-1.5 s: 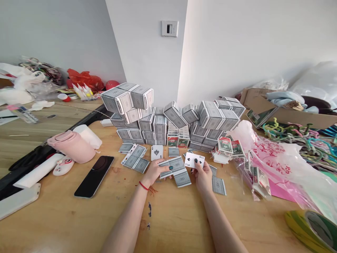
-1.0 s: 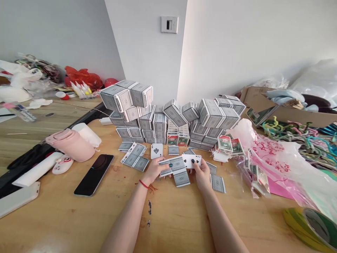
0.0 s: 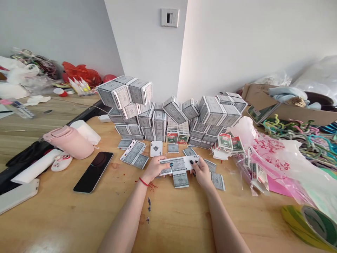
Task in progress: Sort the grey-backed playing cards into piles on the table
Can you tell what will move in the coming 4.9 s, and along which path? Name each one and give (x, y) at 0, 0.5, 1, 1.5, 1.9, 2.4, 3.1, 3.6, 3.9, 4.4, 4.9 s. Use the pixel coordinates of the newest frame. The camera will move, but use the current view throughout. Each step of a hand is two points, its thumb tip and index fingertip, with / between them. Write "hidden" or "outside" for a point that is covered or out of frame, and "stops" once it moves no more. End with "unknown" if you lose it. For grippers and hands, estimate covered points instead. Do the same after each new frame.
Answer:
interlocked folded grey-backed cards: (176, 169) (176, 169) (176, 170) (176, 170) (178, 155) (178, 163) stops
left hand: (172, 166)/(170, 165) (172, 166)/(170, 165) (172, 165)/(169, 166) (172, 165)/(168, 166) (155, 150)/(164, 156) unknown

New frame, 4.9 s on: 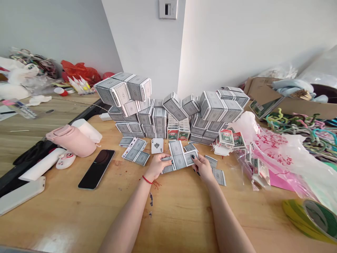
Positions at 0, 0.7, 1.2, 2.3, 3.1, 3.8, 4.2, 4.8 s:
interlocked folded grey-backed cards: (178, 158) (177, 159) (176, 159) (176, 159) (176, 159) (176, 159) (176, 160) (183, 163)
right hand: (193, 157)/(195, 163) (192, 157)/(195, 166) (193, 158)/(195, 166) (187, 160)/(189, 165) (186, 160)/(188, 167) (185, 161)/(188, 168) (185, 162)/(188, 171) (195, 156)/(189, 155)

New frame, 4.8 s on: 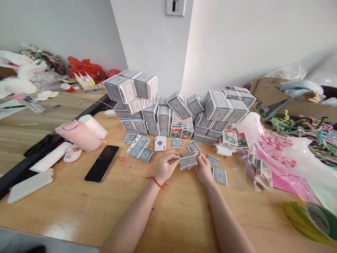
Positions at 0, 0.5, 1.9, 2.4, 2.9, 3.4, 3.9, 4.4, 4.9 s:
interlocked folded grey-backed cards: (186, 161) (182, 160) (173, 163) (175, 166) (174, 164) (175, 164) (176, 164) (185, 157) (185, 156)
left hand: (179, 160)/(181, 160) (177, 159)/(168, 143) (174, 152)/(175, 151) (182, 161)/(184, 160) (181, 160)/(186, 163) (187, 169)/(190, 166) (188, 168)/(193, 169) (182, 167)/(184, 167) (164, 152)/(166, 143)
right hand: (198, 154)/(192, 153) (194, 157)/(190, 152) (186, 162)/(187, 164) (189, 166)/(187, 168) (184, 162)/(182, 165) (185, 162)/(189, 169) (188, 157)/(191, 168) (197, 154)/(197, 163) (197, 153)/(197, 161)

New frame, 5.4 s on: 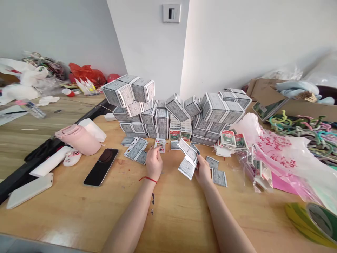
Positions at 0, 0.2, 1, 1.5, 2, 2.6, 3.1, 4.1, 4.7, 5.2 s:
interlocked folded grey-backed cards: (188, 157) (189, 156) (185, 163) (183, 167) (176, 160) (176, 164) (176, 163) (170, 157) (168, 158) (168, 160)
ace of spades card: (158, 148) (158, 149) (168, 150) (176, 158) (186, 169) (184, 173) (183, 172) (195, 152) (190, 157) (190, 160)
left hand: (158, 152)/(162, 147) (160, 153)/(163, 149) (166, 154)/(171, 150) (174, 161)/(178, 155) (172, 158)/(173, 150) (174, 157)/(175, 153) (178, 160)/(173, 153) (170, 154)/(165, 148) (168, 156)/(165, 149) (169, 157)/(167, 151)
right hand: (197, 155)/(197, 160) (196, 154)/(193, 154) (192, 156)/(190, 160) (198, 154)/(191, 163) (189, 159)/(188, 163) (189, 159)/(186, 162) (187, 160)/(186, 161) (197, 156)/(200, 156) (192, 161)/(195, 162) (192, 163)/(196, 164)

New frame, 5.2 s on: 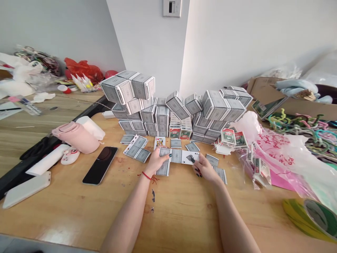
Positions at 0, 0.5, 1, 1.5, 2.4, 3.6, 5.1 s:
left hand: (169, 156)/(167, 149) (170, 156)/(169, 149) (169, 156)/(167, 149) (171, 157)/(169, 151) (175, 159)/(171, 151) stops

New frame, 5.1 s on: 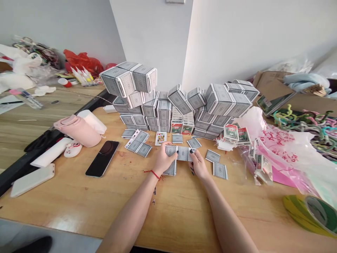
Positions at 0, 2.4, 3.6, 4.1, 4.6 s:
interlocked folded grey-backed cards: (174, 156) (175, 156) (182, 144) (178, 150) (177, 153)
left hand: (176, 154)/(172, 145) (176, 154)/(173, 146) (171, 149)/(171, 146) (179, 153)/(170, 144) (181, 156)/(181, 153)
right hand: (190, 153)/(192, 157) (188, 153)/(190, 156) (193, 152)/(196, 142) (187, 156)/(188, 153) (185, 156)/(187, 154)

